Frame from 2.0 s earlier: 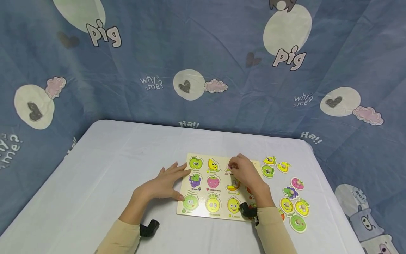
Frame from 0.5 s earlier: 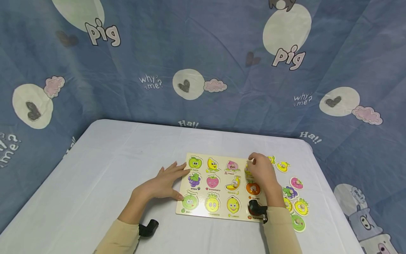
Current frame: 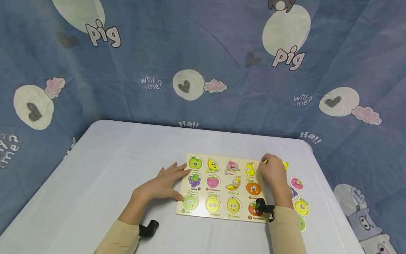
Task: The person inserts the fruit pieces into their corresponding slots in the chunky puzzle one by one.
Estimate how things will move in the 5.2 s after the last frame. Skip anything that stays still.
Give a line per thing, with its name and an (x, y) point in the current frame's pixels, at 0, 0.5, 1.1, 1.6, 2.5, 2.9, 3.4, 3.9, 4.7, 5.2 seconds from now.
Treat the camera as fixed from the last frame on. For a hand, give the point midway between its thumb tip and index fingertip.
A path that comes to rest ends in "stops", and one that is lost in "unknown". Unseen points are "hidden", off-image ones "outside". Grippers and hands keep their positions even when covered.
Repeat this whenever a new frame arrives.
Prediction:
green apple puzzle piece: hidden hidden (266, 170) (265, 170) (265, 169) (265, 168) (263, 168) (259, 166) (247, 165) (242, 164)
right hand: (256, 162) (259, 163) (260, 168) (261, 170) (261, 170) (262, 169) (260, 168) (254, 166) (243, 165) (237, 164)

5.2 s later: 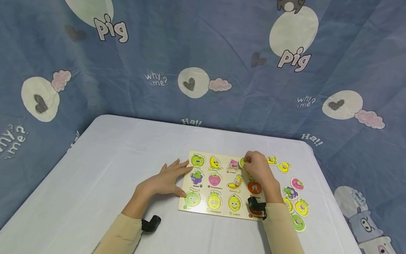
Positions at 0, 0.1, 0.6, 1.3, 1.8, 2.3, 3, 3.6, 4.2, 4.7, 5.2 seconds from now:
green apple puzzle piece: (244, 163) (243, 163) (235, 163) (224, 162) (217, 162) (210, 161) (198, 160) stops
right hand: (239, 162) (238, 162) (230, 163) (219, 161) (211, 162) (203, 160) (194, 160) (190, 159) stops

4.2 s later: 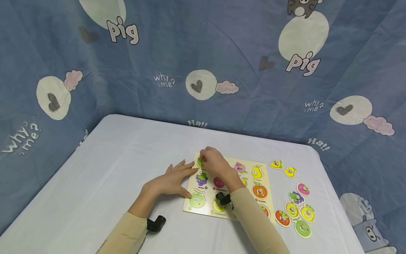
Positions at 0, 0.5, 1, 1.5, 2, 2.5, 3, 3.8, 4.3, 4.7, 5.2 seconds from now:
right hand: (196, 160) (197, 161) (197, 162) (197, 162) (198, 161) (203, 160) (207, 159) (216, 158) (220, 157) (226, 156) (235, 154)

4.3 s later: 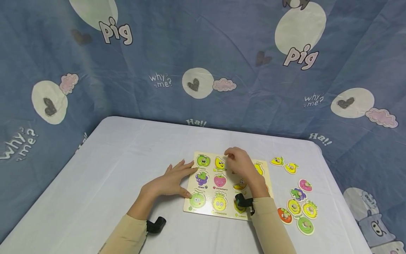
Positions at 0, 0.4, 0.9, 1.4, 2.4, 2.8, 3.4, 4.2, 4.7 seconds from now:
right hand: (220, 156) (225, 154) (234, 153) (244, 152) (263, 154) (267, 155) (270, 158) (270, 159) (267, 158)

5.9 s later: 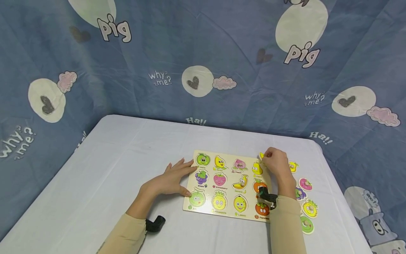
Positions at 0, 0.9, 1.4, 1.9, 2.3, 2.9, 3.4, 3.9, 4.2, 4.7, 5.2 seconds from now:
yellow mango puzzle piece: (263, 156) (254, 156) (249, 157) (242, 157) (238, 157) (232, 158) (227, 159) (222, 160) (220, 160) stops
right hand: (259, 157) (248, 158) (242, 159) (237, 159) (232, 160) (226, 161) (221, 161) (216, 162) (213, 162) stops

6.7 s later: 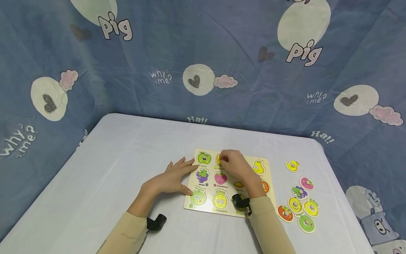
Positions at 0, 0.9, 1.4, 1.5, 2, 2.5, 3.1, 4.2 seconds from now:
right hand: (213, 161) (223, 156) (226, 155) (227, 154) (234, 153) (242, 153) (253, 153) (269, 156)

